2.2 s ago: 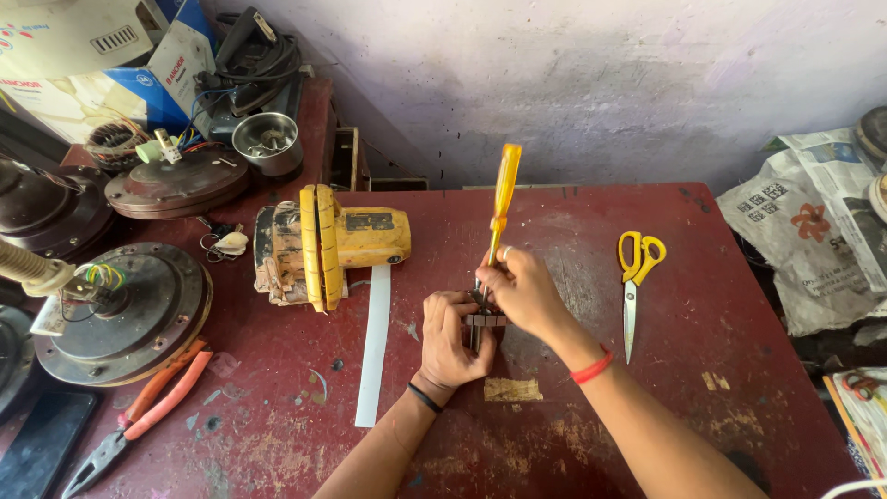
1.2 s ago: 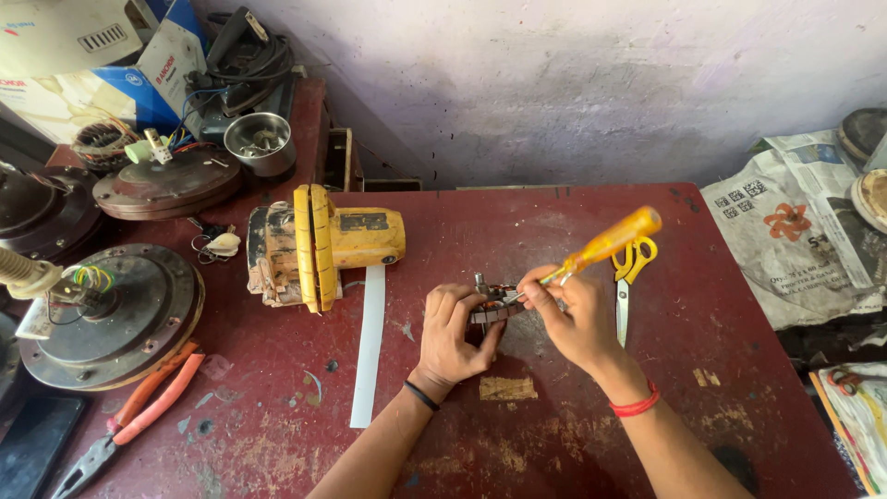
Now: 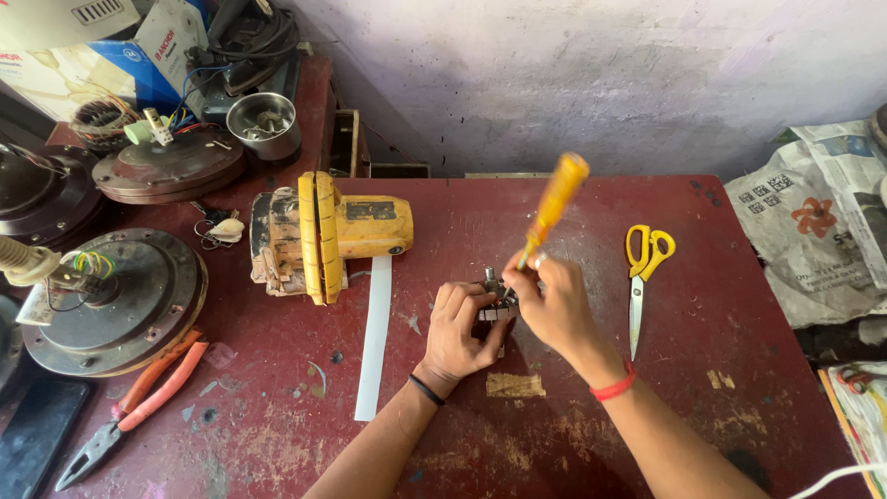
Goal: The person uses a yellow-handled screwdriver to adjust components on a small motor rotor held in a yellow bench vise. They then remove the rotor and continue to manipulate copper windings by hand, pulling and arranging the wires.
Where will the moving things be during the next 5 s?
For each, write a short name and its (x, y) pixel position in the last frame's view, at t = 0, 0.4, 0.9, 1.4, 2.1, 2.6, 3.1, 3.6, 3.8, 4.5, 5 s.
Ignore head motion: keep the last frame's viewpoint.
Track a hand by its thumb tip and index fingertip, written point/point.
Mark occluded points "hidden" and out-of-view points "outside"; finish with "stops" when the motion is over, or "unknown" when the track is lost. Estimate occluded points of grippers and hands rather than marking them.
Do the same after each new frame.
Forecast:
yellow-handled screwdriver: (538, 233) (515, 208) (561, 294) (496, 208) (537, 219) (621, 237) (579, 301) (577, 310) stops
small motor rotor with copper windings: (495, 305) (498, 303) (496, 304) (496, 305) (495, 304) (490, 289) (468, 268) (495, 301) (499, 301) (497, 303) (496, 311)
left hand: (502, 319)/(492, 297) (500, 320)/(493, 295) (497, 321)/(493, 296) (503, 317)/(496, 296) (498, 318)/(494, 297) (484, 295)/(475, 274) (438, 277)/(444, 273) (484, 320)/(473, 292) (472, 324)/(471, 290) (474, 324)/(483, 303) (503, 322)/(495, 302)
right hand: (511, 270)/(507, 278) (498, 255)/(498, 264) (520, 298)/(515, 297) (495, 254)/(493, 262) (508, 267)/(508, 274) (592, 273)/(585, 280) (579, 321)/(588, 318) (532, 303)/(516, 281) (534, 305)/(525, 287) (508, 332)/(509, 330) (498, 328)/(491, 333)

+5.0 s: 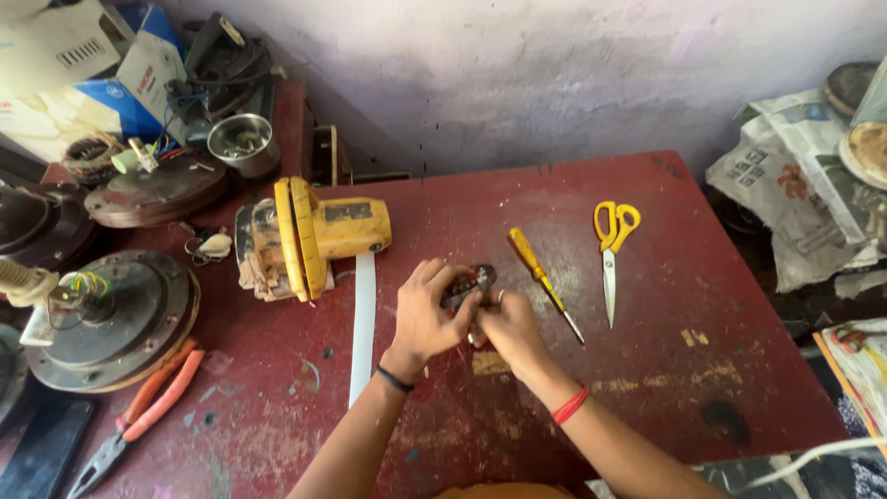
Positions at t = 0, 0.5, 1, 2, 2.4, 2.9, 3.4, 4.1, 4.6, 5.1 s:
thin copper wire strand: hidden hidden hidden (492, 314) (489, 313) (457, 338) (424, 363) (434, 370) (441, 374) (473, 343)
left hand: (473, 296)/(465, 280) (469, 289)/(469, 275) (461, 300)/(450, 267) (467, 294)/(452, 270) (468, 293)/(451, 271) (468, 293)/(451, 271) (463, 298)/(461, 268) (453, 303)/(450, 269) (451, 303)/(451, 271) (459, 302)/(454, 270)
right hand: (473, 306)/(467, 311) (469, 311)/(468, 304) (483, 329)/(483, 330) (487, 272)/(486, 272) (475, 271)/(473, 272) (457, 265)/(457, 265) (449, 244)/(451, 241) (466, 303)/(468, 296) (466, 303)/(469, 297) (486, 340)/(486, 345)

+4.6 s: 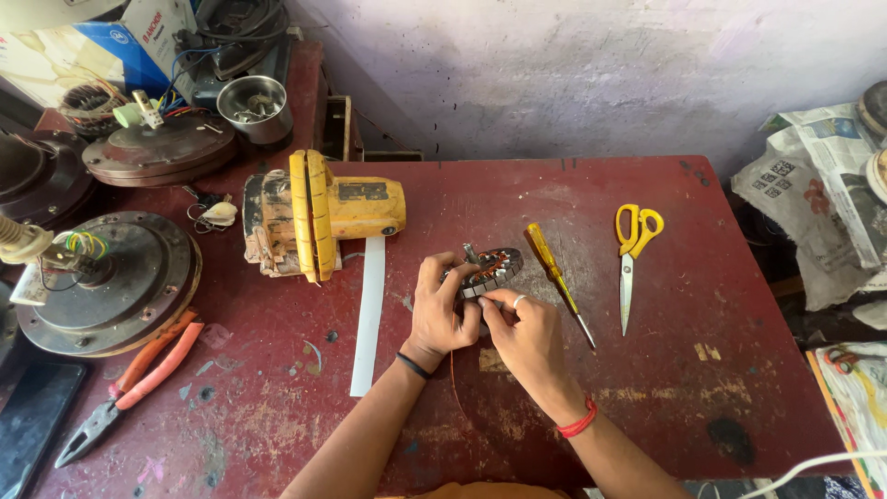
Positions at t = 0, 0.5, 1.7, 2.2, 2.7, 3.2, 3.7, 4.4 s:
small motor rotor with copper windings: (486, 273) (484, 272) (480, 280) (479, 282) (486, 273) (484, 274) (485, 273) (467, 236)
thin copper wire strand: (453, 374) (487, 343) (478, 361) (475, 392) hidden hidden hidden (466, 330)
left hand: (469, 302)/(472, 268) (478, 301)/(476, 267) (486, 296)/(479, 270) (469, 307)/(477, 266) (464, 302)/(463, 261) (460, 307)/(471, 269) (481, 295)/(471, 262) (435, 216)/(453, 213)
right hand: (485, 302)/(488, 296) (500, 341)/(500, 346) (492, 260)/(490, 251) (489, 268)/(493, 269) (480, 305)/(480, 305) (484, 304)/(485, 307) (488, 347)/(489, 347) (476, 359)/(469, 352)

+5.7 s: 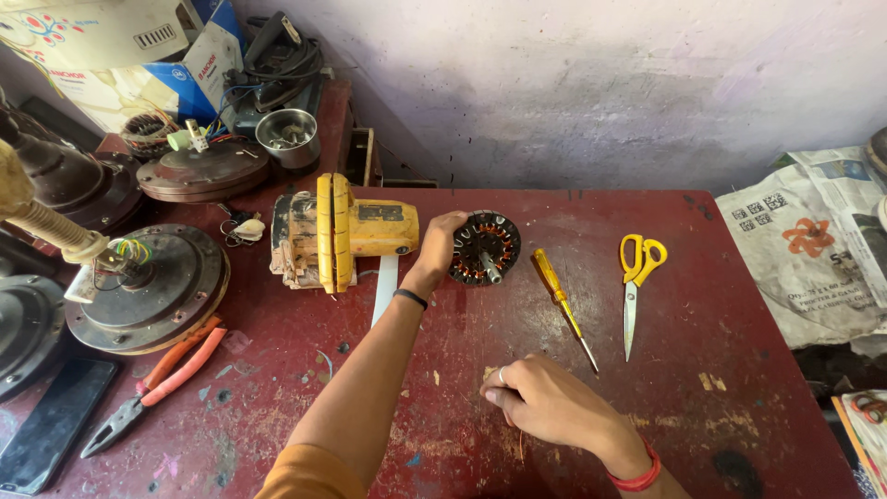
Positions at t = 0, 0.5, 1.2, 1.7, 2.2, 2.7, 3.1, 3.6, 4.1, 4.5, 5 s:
small motor rotor with copper windings: (484, 248) (483, 248) (501, 253) (512, 258) (512, 263) (522, 275) (521, 288) (522, 291) (525, 285) stops
left hand: (462, 213)/(475, 225) (463, 221)/(481, 222) (493, 228)/(509, 235) (518, 256)/(509, 242) (512, 280)/(503, 257) (515, 296)/(515, 269) (523, 301)/(520, 276) (525, 309)/(525, 276) (521, 304)/(527, 281) (516, 314)/(536, 286) (513, 313)/(525, 280)
right hand: (493, 397)/(495, 402) (504, 399)/(511, 410) (506, 281)/(519, 263) (516, 293)/(514, 299) (520, 312)/(522, 314) (521, 297)/(523, 292) (531, 297)/(534, 288) (536, 289)/(535, 277) (541, 282)/(548, 270) (539, 275)/(545, 272) (554, 288)/(555, 281)

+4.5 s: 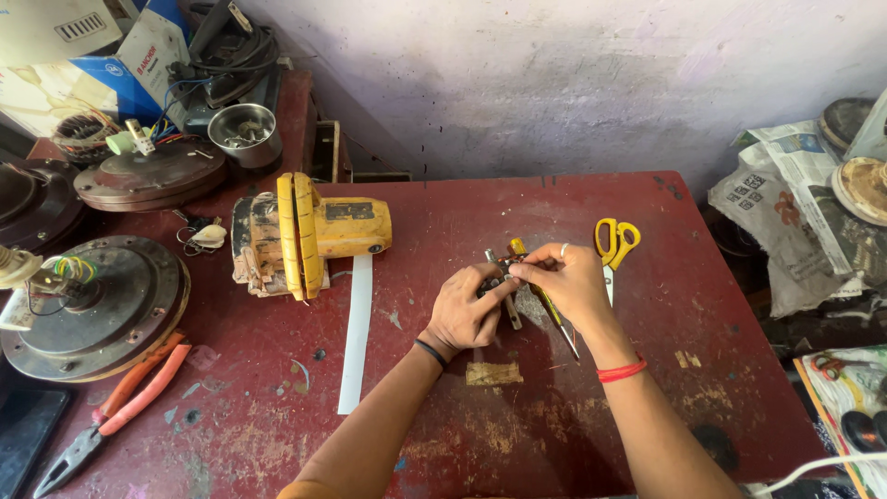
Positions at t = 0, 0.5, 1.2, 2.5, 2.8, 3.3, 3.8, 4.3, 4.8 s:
small motor rotor with copper windings: (503, 279) (507, 280) (503, 281) (508, 278) (508, 278) (508, 279) (507, 279) (506, 279) (484, 266)
thin copper wire strand: hidden hidden hidden (533, 357) hidden hidden hidden hidden (490, 318)
left hand: (495, 310)/(513, 281) (492, 309)/(503, 275) (491, 307)/(504, 271) (513, 304)/(508, 268) (504, 298)/(507, 269) (501, 299)/(507, 270) (501, 301)/(507, 273) (503, 300)/(503, 275) (475, 272)/(465, 248)
right hand: (516, 269)/(522, 266) (532, 281)/(532, 274) (526, 271)/(525, 261) (520, 315)/(519, 310) (518, 315)/(517, 306) (520, 320)/(519, 311) (521, 320)/(521, 314) (515, 334)/(514, 332) (498, 338)/(495, 330)

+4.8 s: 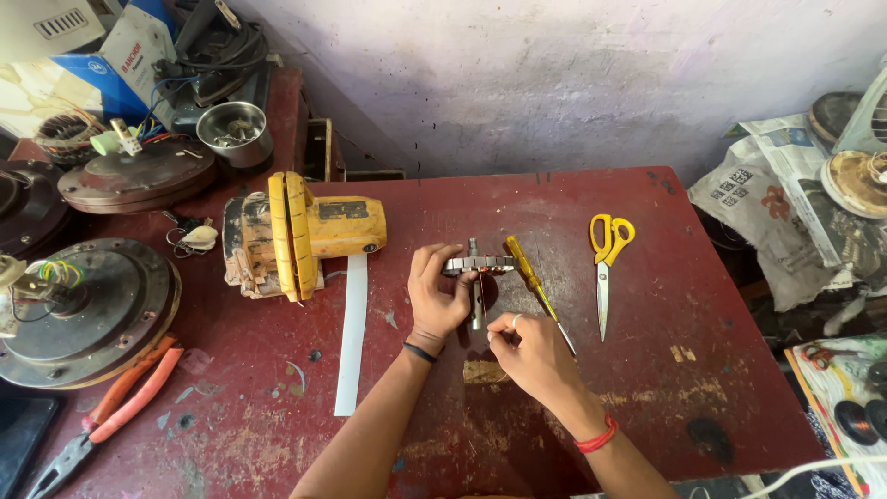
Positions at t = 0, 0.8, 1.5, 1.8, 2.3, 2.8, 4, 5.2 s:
small motor rotor with copper windings: (478, 265) (504, 283) (494, 282) stops
thin copper wire strand: (485, 316) (494, 331) (529, 354) (526, 354) (507, 350) (492, 355) (483, 368) (490, 320)
left hand: (470, 271)/(459, 247) (483, 295)/(492, 268) (484, 308)/(484, 276) (492, 298)/(483, 272) (488, 305)/(489, 275) (478, 309)/(472, 280) (473, 305)/(470, 277) (476, 303)/(478, 277)
right hand: (493, 336)/(490, 328) (491, 358)/(487, 355) (519, 287)/(516, 278) (519, 271)/(520, 265) (508, 292)/(509, 279) (498, 306)/(501, 297) (495, 316)/(495, 304) (496, 331)/(496, 320)

